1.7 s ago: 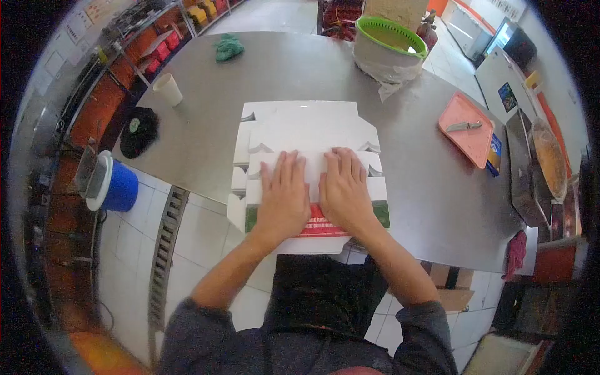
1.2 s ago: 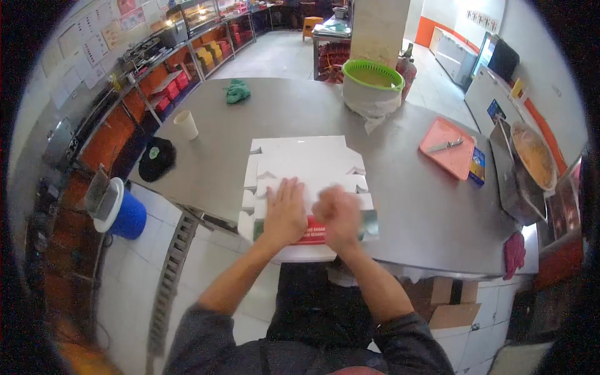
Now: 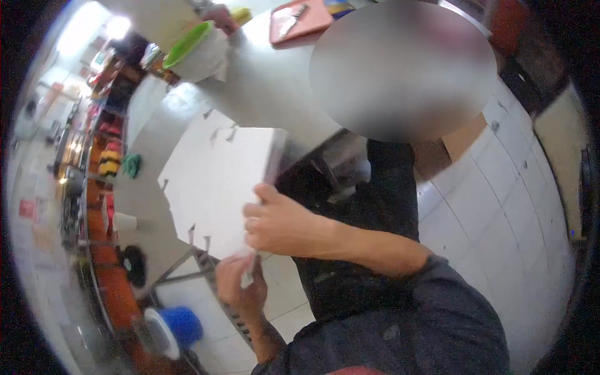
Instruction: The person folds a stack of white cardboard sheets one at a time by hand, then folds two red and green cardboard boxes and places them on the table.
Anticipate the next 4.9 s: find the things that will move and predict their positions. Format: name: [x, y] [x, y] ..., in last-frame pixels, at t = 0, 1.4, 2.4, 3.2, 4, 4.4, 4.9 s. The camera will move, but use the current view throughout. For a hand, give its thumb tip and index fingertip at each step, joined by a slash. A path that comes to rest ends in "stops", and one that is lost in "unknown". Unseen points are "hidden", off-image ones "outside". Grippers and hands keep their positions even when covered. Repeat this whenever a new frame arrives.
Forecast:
bunch of white cardboard box blanks with red and green print: [239, 187] [249, 180] [245, 177] [309, 160] [346, 164] [356, 147] [358, 151]
left hand: [259, 258]/[247, 260] [289, 199]/[277, 201] [274, 181]/[258, 161] [266, 174]/[266, 170] [297, 173]/[299, 167] [296, 153]/[295, 150] [299, 154]/[298, 151]
right hand: [260, 240]/[262, 235] [318, 203]/[331, 168] [299, 186]/[293, 182] [394, 172]/[374, 141] [412, 162]/[409, 142] [418, 152]/[419, 128] [421, 138]/[421, 122]

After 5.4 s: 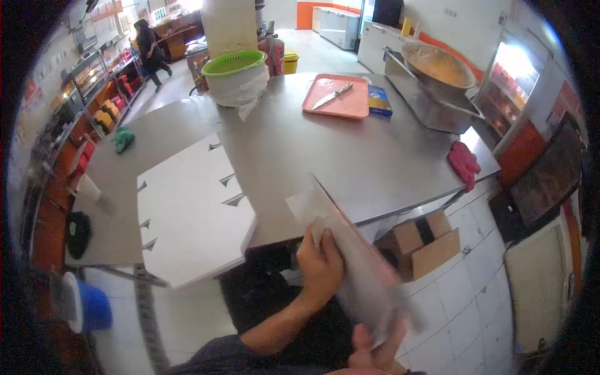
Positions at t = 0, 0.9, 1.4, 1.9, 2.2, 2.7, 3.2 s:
bunch of white cardboard box blanks with red and green print: [361, 272] [395, 273] [331, 274] [370, 271] [362, 266] [327, 272] [357, 279]
left hand: [328, 230]/[325, 221] [340, 246]/[360, 238] [323, 238]/[303, 220] [348, 282]/[329, 256] [342, 276]/[309, 247] [298, 277]/[271, 253] [332, 330]/[311, 280]
right hand: [351, 327]/[380, 286] [403, 291]/[432, 253] [286, 257]/[289, 205] [374, 263]/[391, 229] [383, 263]/[397, 232] [398, 249]/[400, 232] [400, 248]/[405, 254]

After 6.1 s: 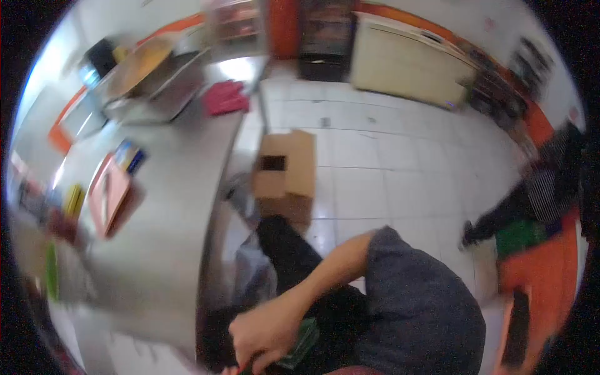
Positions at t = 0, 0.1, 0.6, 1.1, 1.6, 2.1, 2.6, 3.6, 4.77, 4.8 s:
bunch of white cardboard box blanks with red and green print: [295, 345] [272, 360] [218, 359] [210, 357] [230, 354] [234, 359] [232, 357] [182, 343] [210, 282] [235, 275]
left hand: [232, 374]/[226, 372] [222, 371]/[217, 374] [189, 370]/[177, 366] outside outside/[185, 373] outside outside outside [277, 354]/[265, 352] [283, 345]/[269, 340]
right hand: [262, 372]/[249, 361] [263, 372]/[242, 365] [241, 322]/[215, 312] [217, 281]/[211, 267] [244, 303]/[236, 288] [255, 307]/[249, 301] [257, 295]/[253, 287] [219, 291]/[210, 268] [225, 273]/[232, 268] [226, 270]/[232, 266]

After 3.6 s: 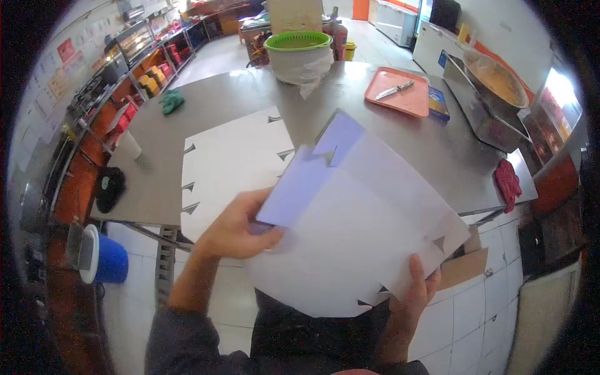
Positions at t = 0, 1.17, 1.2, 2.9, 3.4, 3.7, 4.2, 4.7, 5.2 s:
bunch of white cardboard box blanks with red and green print: [352, 225] [404, 238] [418, 261] [185, 121] [190, 119] [194, 118] [199, 116] [215, 110] [223, 101]
left hand: [287, 236]/[291, 199] [348, 315]/[353, 305] [368, 320]/[375, 309] [165, 196]/[148, 184] unknown
right hand: [416, 255]/[423, 238] [411, 248]/[414, 252] [413, 248]/[416, 252] [252, 134]/[251, 112] unknown

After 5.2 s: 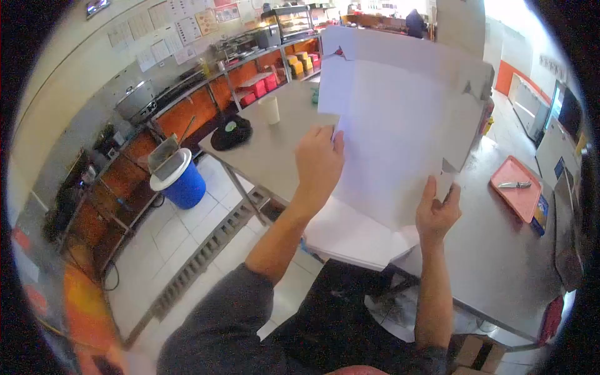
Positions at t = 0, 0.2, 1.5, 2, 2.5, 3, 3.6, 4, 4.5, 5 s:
bunch of white cardboard box blanks with red and green print: [394, 127] [400, 123] [367, 138] [376, 144] [385, 206] [376, 283] [434, 249] [464, 275] [464, 274] [379, 199]
left hand: [338, 136]/[331, 137] [334, 142]/[333, 133] [335, 168]/[330, 155] [301, 173]/[302, 146] [308, 209]/[296, 189] [320, 254]/[333, 224] [366, 226]/[362, 209] [423, 291]/[436, 254] [404, 253]/[408, 226] [376, 220]/[378, 180]
right hand: [430, 178]/[437, 177] [437, 176]/[444, 176] [430, 185]/[433, 186] [432, 186]/[439, 184] [474, 290]/[450, 278] [453, 282]/[455, 258] [490, 297]/[488, 296] [466, 307]/[458, 312] [489, 311]/[484, 310] [428, 272]/[449, 261]

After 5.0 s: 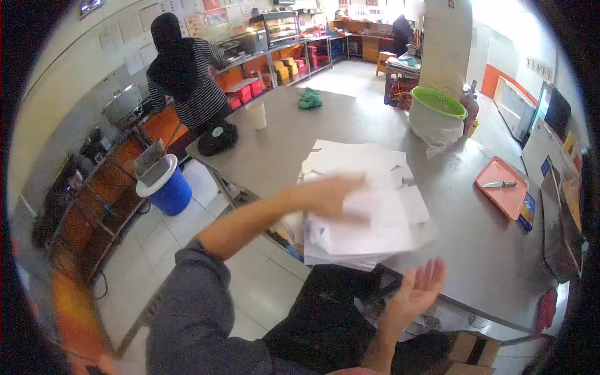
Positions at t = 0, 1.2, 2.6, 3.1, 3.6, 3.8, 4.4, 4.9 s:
single white cardboard box blank with red and green print: hidden [472, 237] hidden hidden [370, 313] [409, 357] [398, 353] [381, 332]
left hand: [363, 222]/[364, 183] [420, 343]/[445, 328] unknown
right hand: [416, 271]/[437, 260] [450, 320]/[450, 313] unknown

